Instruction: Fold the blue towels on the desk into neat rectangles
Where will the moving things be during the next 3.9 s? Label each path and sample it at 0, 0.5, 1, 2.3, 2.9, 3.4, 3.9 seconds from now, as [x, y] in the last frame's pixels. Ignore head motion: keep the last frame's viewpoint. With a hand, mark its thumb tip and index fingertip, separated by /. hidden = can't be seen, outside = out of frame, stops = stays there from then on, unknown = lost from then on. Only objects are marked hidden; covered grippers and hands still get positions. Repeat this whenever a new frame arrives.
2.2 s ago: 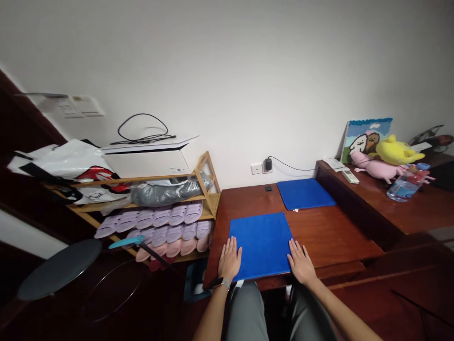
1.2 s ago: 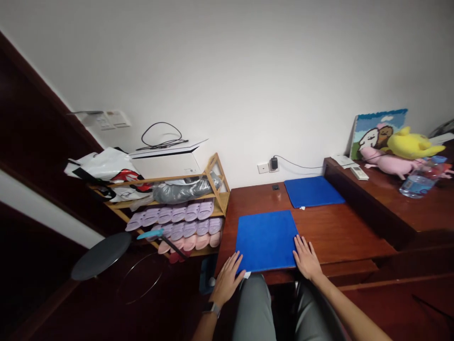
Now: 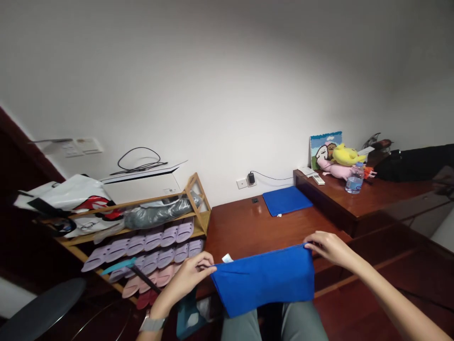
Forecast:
plain blue towel with white tag: [265, 279] [270, 275] [292, 220] [285, 203] [274, 241] [274, 241] [278, 243]
plain blue towel with white tag: [287, 201] [287, 201] [287, 201] [291, 215] hidden hidden hidden
left hand: [217, 267]/[216, 266] [210, 276]/[211, 294] [256, 195]/[258, 202] [271, 219]/[272, 220] [254, 263]/[258, 264] [266, 258]/[262, 247] [282, 224]/[280, 217]
right hand: [307, 244]/[304, 245] [352, 245]/[343, 243] [315, 186]/[311, 190] [313, 214]/[308, 213] [307, 253]/[299, 245] [295, 249]/[294, 239] [282, 218]/[281, 213]

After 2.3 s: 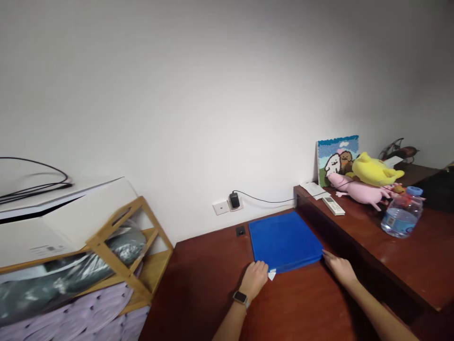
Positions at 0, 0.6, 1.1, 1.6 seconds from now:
plain blue towel with white tag: [284, 241] outside [268, 334] outside
left hand: [264, 274]/[266, 276] outside outside [282, 294]/[279, 275]
right hand: [329, 262]/[321, 258] outside outside/[304, 325] [281, 274]/[279, 260]

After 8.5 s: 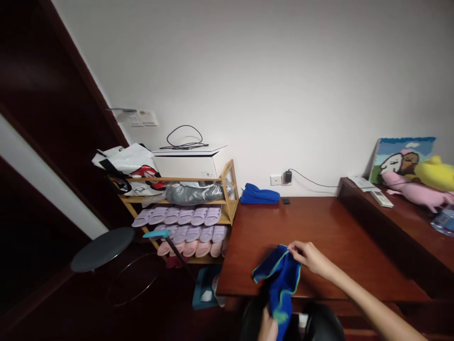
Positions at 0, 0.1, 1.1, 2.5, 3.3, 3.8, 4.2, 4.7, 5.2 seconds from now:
blue towel with green trim: [279, 281] [285, 283] [344, 282] [289, 288] [300, 206] [286, 252] [282, 258] stops
right hand: [289, 250]/[289, 254] [296, 254]/[296, 259] outside outside/[443, 256] [392, 197]/[385, 198] [366, 269]/[362, 273] [368, 276]/[366, 279] [326, 227]/[325, 222] [320, 224]/[321, 218]

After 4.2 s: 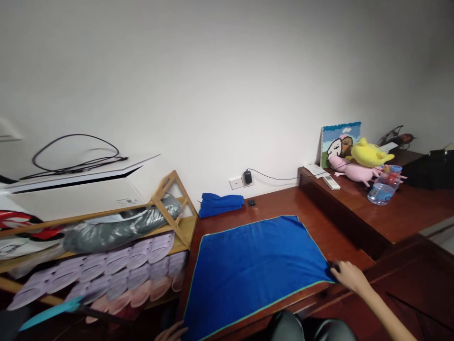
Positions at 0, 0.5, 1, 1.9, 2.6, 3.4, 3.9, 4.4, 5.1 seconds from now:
blue towel with green trim: [255, 268] [255, 266] [257, 266] [258, 268] [258, 268] [258, 268] [255, 272] [258, 274] [236, 285]
right hand: [331, 263]/[330, 266] [292, 223]/[290, 217] [286, 221]/[287, 214] [290, 223]/[291, 214] [297, 244]/[297, 233] [307, 248]/[305, 239] [299, 220]/[296, 214] [296, 208]/[294, 207] [206, 237]/[202, 238]

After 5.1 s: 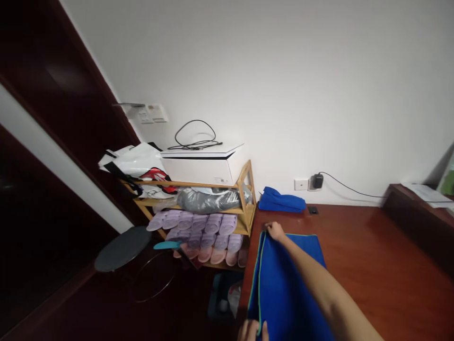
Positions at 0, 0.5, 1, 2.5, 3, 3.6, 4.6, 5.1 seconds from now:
blue towel with green trim: [287, 284] [289, 281] [287, 290] [366, 291] [369, 265] [377, 285] [326, 277] [313, 276]
right hand: [269, 227]/[264, 226] [265, 234]/[263, 234] [303, 224]/[302, 225] outside outside outside [356, 235]/[350, 232] [343, 271]/[340, 255]

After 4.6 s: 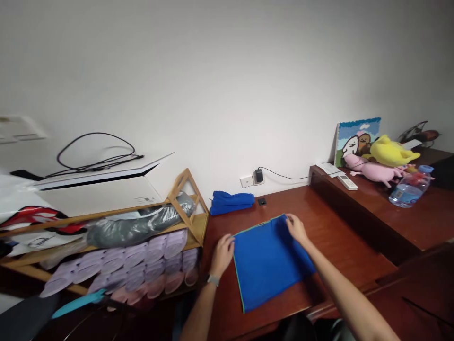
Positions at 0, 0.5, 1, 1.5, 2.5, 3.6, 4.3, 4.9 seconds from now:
blue towel with green trim: [270, 261] [264, 264] [273, 275] [280, 272] [276, 266] stops
left hand: [235, 241]/[238, 239] [253, 284]/[249, 267] [257, 255]/[258, 243] [254, 263]/[250, 251] [254, 232]/[249, 224] [249, 231]/[246, 223] [276, 245]/[272, 234] [271, 255]/[268, 242]
right hand: [285, 218]/[283, 216] [283, 250]/[282, 238] [287, 251]/[290, 239] [282, 236]/[280, 226] [283, 227]/[283, 218] [282, 226]/[281, 217] [287, 238]/[286, 228] [292, 253]/[291, 240]

